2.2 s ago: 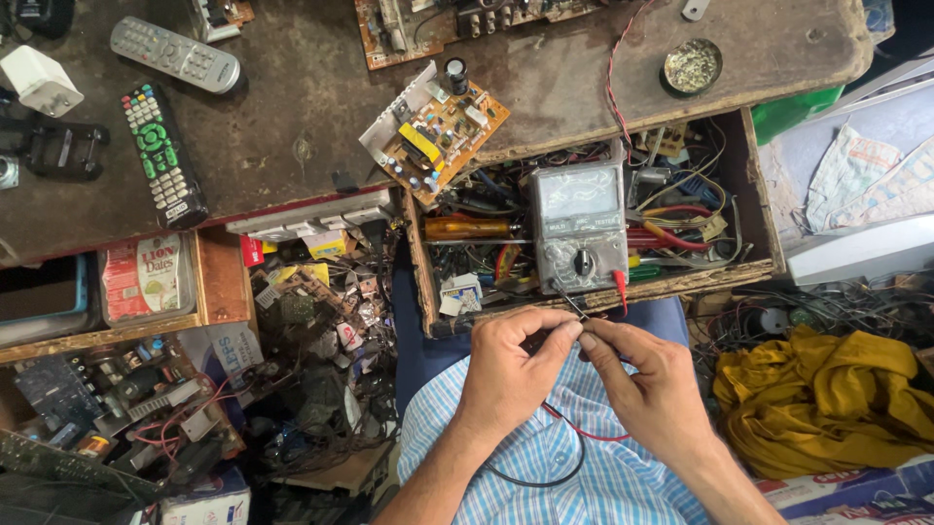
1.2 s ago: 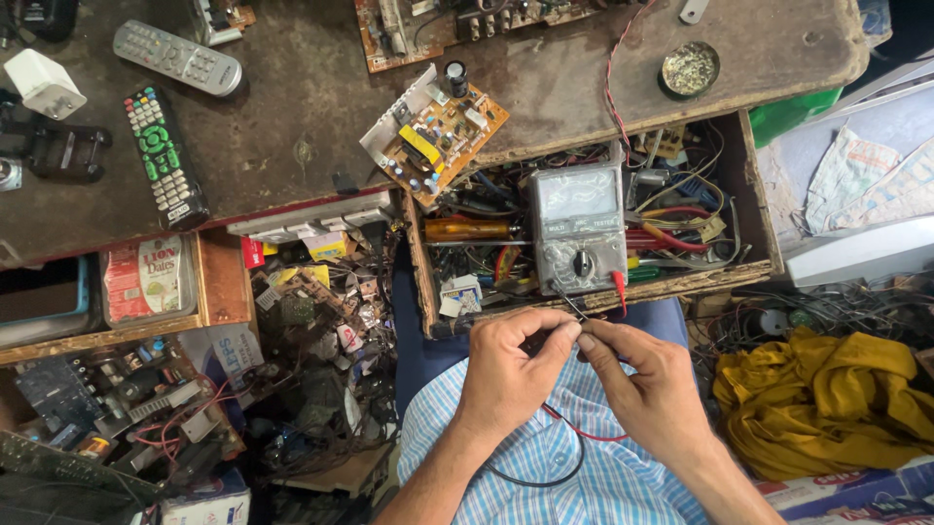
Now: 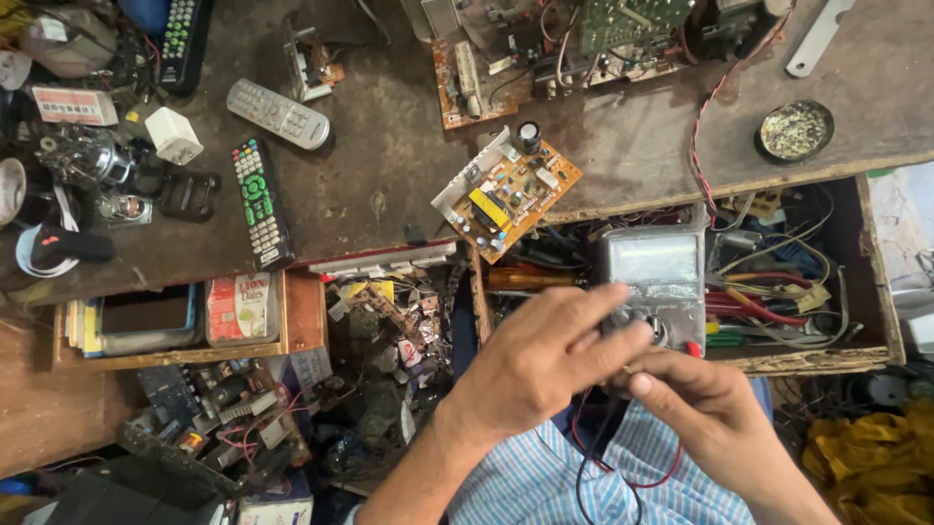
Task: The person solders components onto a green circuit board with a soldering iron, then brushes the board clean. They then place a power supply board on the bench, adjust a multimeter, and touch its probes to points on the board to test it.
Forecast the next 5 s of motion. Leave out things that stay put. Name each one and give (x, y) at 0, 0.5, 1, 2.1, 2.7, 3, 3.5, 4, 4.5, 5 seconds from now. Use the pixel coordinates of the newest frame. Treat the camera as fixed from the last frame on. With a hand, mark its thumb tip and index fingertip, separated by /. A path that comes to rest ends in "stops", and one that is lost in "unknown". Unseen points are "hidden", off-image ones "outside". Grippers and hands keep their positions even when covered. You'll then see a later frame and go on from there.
grey analog multimeter: (655, 284) (655, 284) (651, 291) (643, 140) (654, 170) (660, 177) (660, 177) (660, 177) (673, 146) (664, 145)
test probe with black lead: (613, 376) (384, 287) (537, 350) (508, 264) (560, 259) (557, 257) (559, 263) (566, 271) (574, 258) (539, 289)
test probe with red lead: (628, 382) (764, 345) hidden hidden hidden (796, 386) (717, 421) (697, 415) (774, 385) (870, 333)
left hand: (602, 350)/(630, 322) (413, 260)/(407, 246) (569, 321)/(568, 304) (546, 235)/(539, 213) (599, 271)/(611, 267) (594, 267)/(604, 259) (592, 269)/(606, 262) (596, 271)/(606, 269) (594, 257)/(613, 251) (581, 279)/(587, 267)
right hand: (641, 387)/(619, 373) (783, 341)/(753, 321) (615, 332)/(733, 262) (595, 203)/(722, 72) (677, 185)/(747, 133) (750, 370)/(742, 364) (676, 401)/(679, 389) (677, 411)/(683, 398) (737, 369)/(738, 355) (809, 316)/(813, 287)

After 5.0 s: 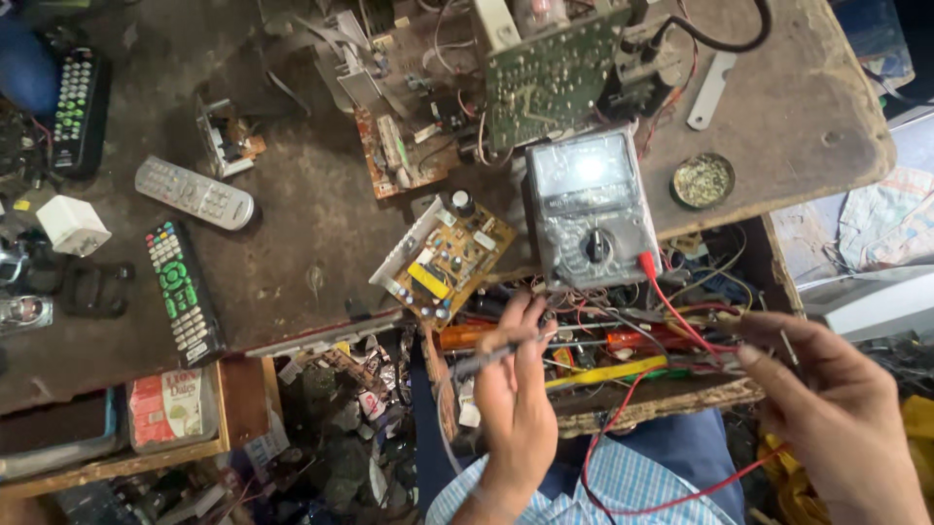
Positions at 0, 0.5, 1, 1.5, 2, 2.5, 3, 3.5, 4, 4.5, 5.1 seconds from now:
grey analog multimeter: (591, 209) (573, 213) (573, 201) stops
power supply board with yellow transformer: (444, 261) (444, 261) (450, 252) (431, 268) (424, 283) (422, 283) (416, 284) (413, 284) (413, 284) (414, 279) (422, 284)
test probe with black lead: (492, 354) (495, 340) (419, 321) (407, 335) (369, 355) (363, 290) (370, 315) (368, 333) (383, 289) (380, 285) (378, 278)
test probe with red lead: (794, 360) (681, 249) (674, 356) (666, 435) (576, 397) (533, 341) (520, 337) (499, 335) (460, 293) (452, 282) (453, 279)
left hand: (531, 341)/(535, 327) (533, 323)/(535, 313) (434, 292)/(424, 272) (402, 306)/(413, 287) (392, 314)/(386, 293) (384, 290)/(378, 274) (390, 309)/(375, 299) (388, 322)/(368, 315) (394, 279)/(384, 268) stops
right hand: (741, 349)/(741, 319) (642, 244)/(643, 212) (673, 363)/(675, 335) (661, 439)/(660, 406) (588, 398)/(563, 369) (529, 353)/(526, 327) (516, 349)/(524, 332) (498, 347)/(505, 328) (458, 299)/(463, 291) (449, 290)/(457, 284) (455, 288)/(461, 279)

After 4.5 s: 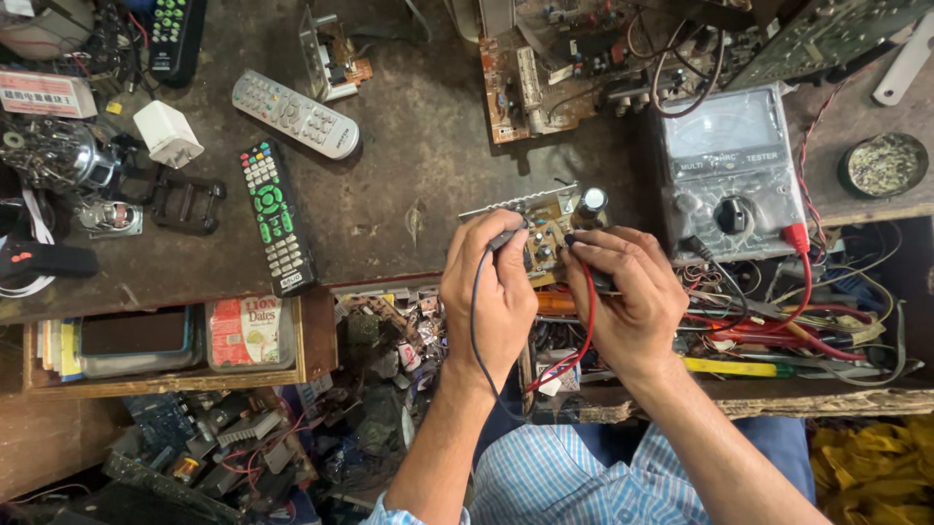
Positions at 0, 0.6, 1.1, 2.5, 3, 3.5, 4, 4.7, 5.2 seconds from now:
test probe with red lead: (575, 245) (576, 242) (577, 237) (576, 236) (573, 235) (575, 234) (576, 233) (574, 235) (603, 266)
right hand: (567, 254)/(583, 248) (574, 252)/(587, 243) (572, 245)/(587, 239) (571, 247)/(587, 239) (569, 248)/(584, 237) (570, 246)/(586, 236) (572, 245)/(587, 234) (571, 249)/(581, 239) (596, 273)/(614, 270)

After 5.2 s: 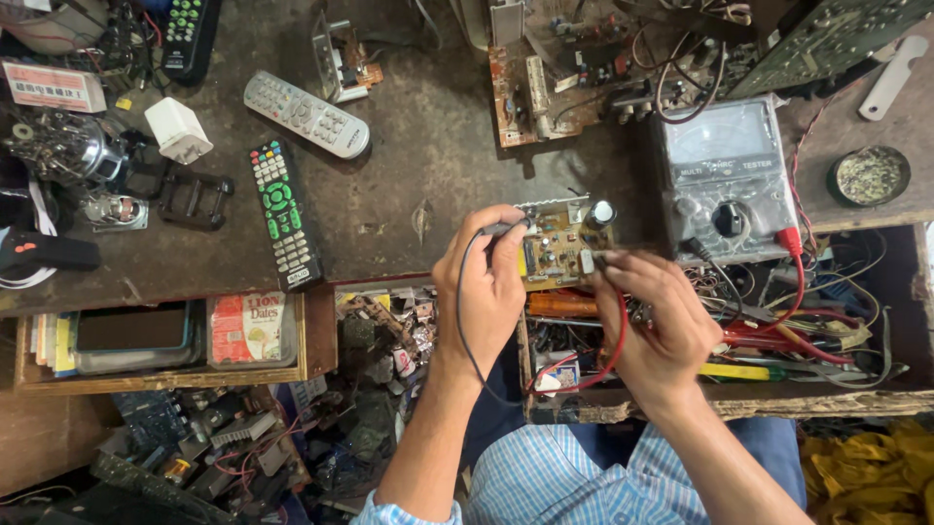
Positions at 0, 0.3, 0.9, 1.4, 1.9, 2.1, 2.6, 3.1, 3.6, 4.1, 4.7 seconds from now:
test probe with black lead: (502, 227) (475, 245) (446, 261) (465, 269) (471, 279) (473, 278) (476, 276) (474, 259) stops
test probe with red lead: (604, 267) (603, 274) (576, 252) (583, 260) (578, 265) (578, 265) (576, 265) (569, 249) stops
left hand: (514, 225)/(510, 214) (491, 244)/(484, 241) (467, 257)/(454, 249) (481, 268)/(464, 267) (489, 271)/(469, 272) (492, 271)/(472, 270) (495, 267)/(475, 266) (492, 249)/(479, 245) stops
right hand: (597, 273)/(615, 271) (597, 286)/(615, 277) (581, 260)/(585, 250) (589, 268)/(595, 261) (586, 273)/(593, 267) (586, 274)/(593, 266) (583, 274)/(590, 265) (571, 258)/(576, 243) (574, 253)/(573, 233) stops

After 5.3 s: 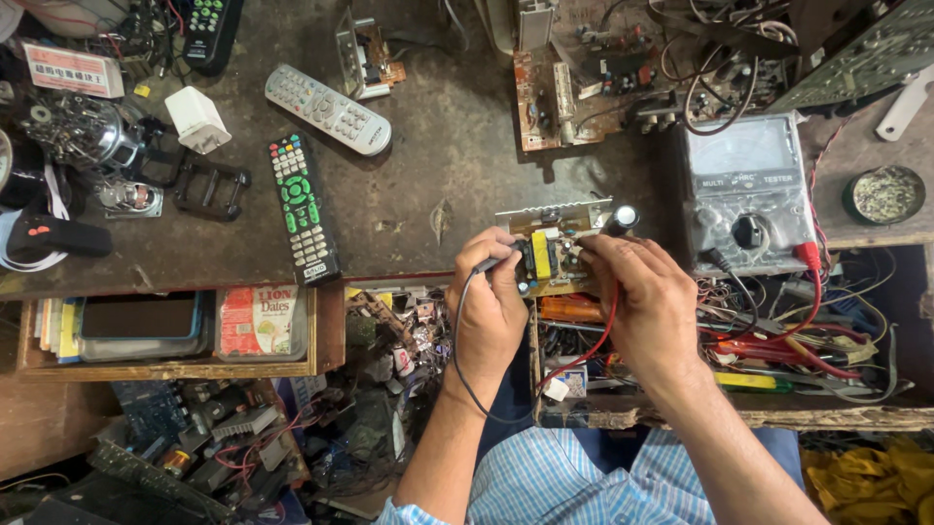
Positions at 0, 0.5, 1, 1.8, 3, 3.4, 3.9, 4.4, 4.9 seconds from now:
test probe with black lead: (492, 261) (483, 266) (483, 267) (484, 267) (526, 266) (534, 253) (536, 242) (520, 289) (500, 310)
test probe with red lead: (587, 251) (580, 248) (582, 252) (582, 252) (628, 268) (614, 283) (609, 287) (605, 288) (593, 292)
left hand: (513, 251)/(501, 250) (504, 257)/(492, 251) (506, 258)/(492, 251) (506, 258)/(493, 252) (549, 264)/(540, 256) (552, 256)/(545, 245) (551, 247)/(544, 233) (540, 283)/(530, 277) (519, 303)/(505, 300)
right hand: (590, 260)/(591, 238) (597, 281)/(586, 236) (592, 263)/(587, 240) (592, 266)/(585, 239) (623, 277)/(631, 261) (625, 297)/(636, 282) (614, 301)/(622, 284) (611, 300)/(623, 284) (596, 299)/(601, 283)

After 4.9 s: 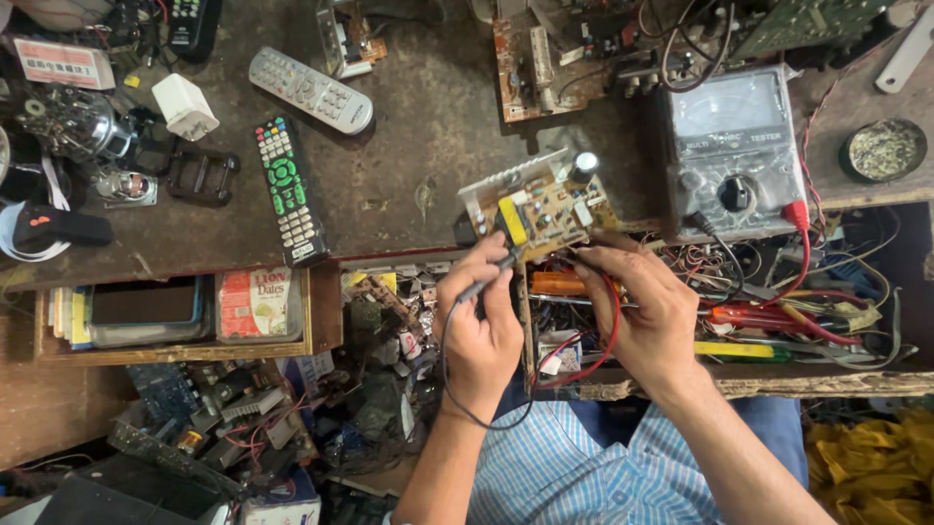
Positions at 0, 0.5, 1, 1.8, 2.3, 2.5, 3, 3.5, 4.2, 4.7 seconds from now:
power supply board with yellow transformer: (539, 206) (540, 184) stops
test probe with black lead: (485, 280) (477, 264) (489, 252) (488, 252) (487, 253) (488, 253) (488, 249) stops
test probe with red lead: (579, 260) (580, 236) (571, 233) stops
left hand: (504, 273)/(489, 270) (495, 254)/(477, 253) (508, 245)/(492, 241) (505, 243)/(489, 240) stops
right hand: (583, 267)/(587, 250) (580, 243)/(587, 225) (577, 244)/(581, 227) (574, 242)/(580, 221) (573, 242)/(579, 223) (574, 241)/(580, 222) (572, 237)/(575, 219) stops

